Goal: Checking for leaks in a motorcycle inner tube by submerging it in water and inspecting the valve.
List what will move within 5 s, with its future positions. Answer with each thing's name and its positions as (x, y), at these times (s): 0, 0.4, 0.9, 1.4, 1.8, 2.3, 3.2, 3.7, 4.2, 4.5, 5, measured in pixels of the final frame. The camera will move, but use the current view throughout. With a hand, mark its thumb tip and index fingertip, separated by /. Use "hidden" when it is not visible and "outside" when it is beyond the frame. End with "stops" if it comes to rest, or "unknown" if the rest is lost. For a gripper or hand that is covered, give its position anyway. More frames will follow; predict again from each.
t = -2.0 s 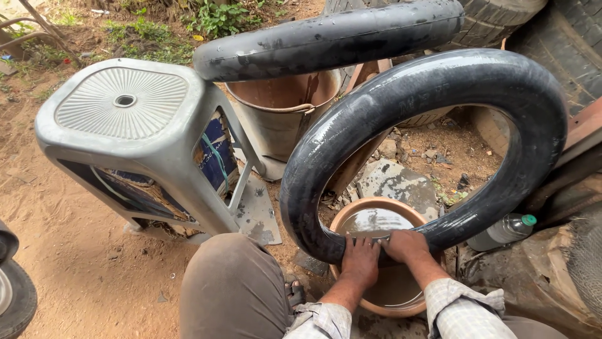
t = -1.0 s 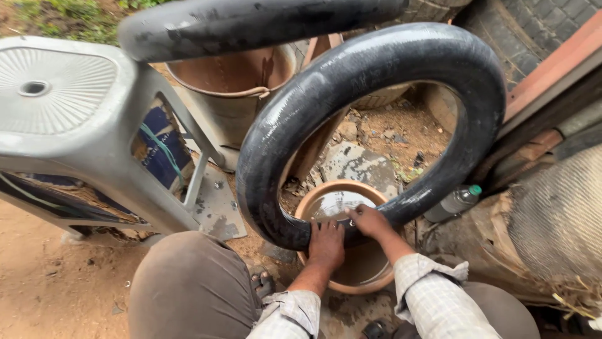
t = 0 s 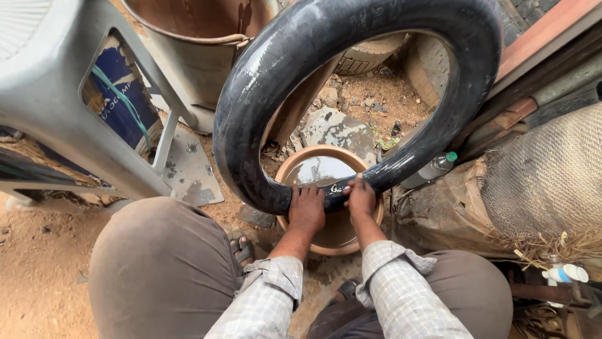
black inflated inner tube: (384, 176) (379, 177) (380, 174) (376, 175) (374, 176) (375, 176) (376, 178) (378, 179) (378, 178) (376, 177) (340, 192)
left hand: (317, 208)/(319, 191) (317, 205)/(319, 192) (316, 205)/(318, 191) (313, 205)/(316, 191) (313, 204)/(316, 191) (313, 204)/(317, 192) (314, 209)/(317, 194) (315, 208)/(318, 193) (315, 208)/(319, 192) (315, 206)/(317, 195) (318, 195)/(320, 189)
right hand: (358, 175)/(346, 182) (353, 174)/(342, 180) (353, 172)/(344, 179) (333, 186)/(333, 178) (328, 188)/(336, 183) (329, 188)/(335, 183) (325, 185)/(336, 187) (328, 185)/(338, 189) (327, 186)/(337, 189) (329, 185)/(335, 189) (351, 176)/(356, 183)

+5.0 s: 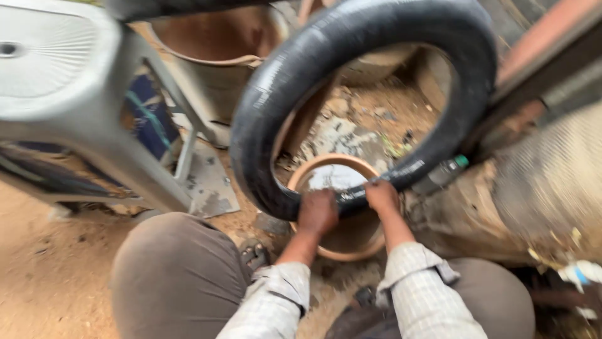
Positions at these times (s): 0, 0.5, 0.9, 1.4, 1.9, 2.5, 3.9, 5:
black inflated inner tube: (353, 199) (357, 195) (356, 193) (372, 205) (427, 141) (422, 158) (427, 161) (427, 163)
left hand: (331, 202)/(333, 196) (321, 133)/(320, 124) (286, 127)/(210, 97) (263, 125)/(213, 97) (217, 107)/(169, 92) (221, 111)/(165, 105) (223, 111)/(168, 105) (42, 59)/(113, 62)
right hand: (363, 182)/(369, 189) (380, 184)/(383, 194) (373, 189)/(379, 192) (442, 170)/(450, 186) (489, 176)/(462, 155) (444, 166)/(437, 160) (449, 168)/(438, 165) (438, 163)/(436, 155)

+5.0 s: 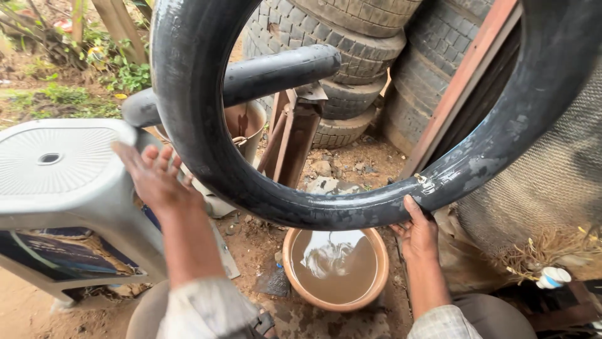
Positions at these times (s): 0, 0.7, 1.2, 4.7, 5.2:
black inflated inner tube: (400, 202) (387, 203) (374, 204) (259, 94) (259, 94)
black inflated inner tube: (249, 80) (268, 68) (108, 46) (273, 213) (287, 255)
left hand: (113, 148)/(153, 146) (132, 67)/(157, 78) (52, 53)/(69, 33) unknown
right hand: (408, 201)/(407, 196) (408, 207)/(406, 203) (398, 204)/(394, 201) (486, 135)/(441, 132) (421, 213)/(422, 198)

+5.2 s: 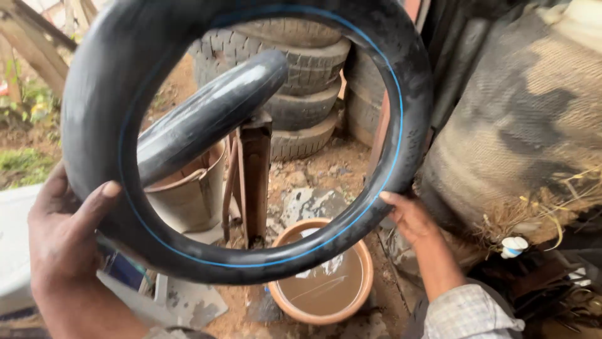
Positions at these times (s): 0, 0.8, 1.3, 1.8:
black inflated inner tube: (259, 266) (265, 141) (266, 161) (277, 153)
left hand: (113, 186)/(88, 148) (214, 237)/(166, 148) (274, 196)/(237, 149) (262, 198)/(241, 150)
right hand: (384, 194)/(384, 179) (338, 132)/(321, 88) (313, 150)/(269, 122) (372, 194)/(366, 158)

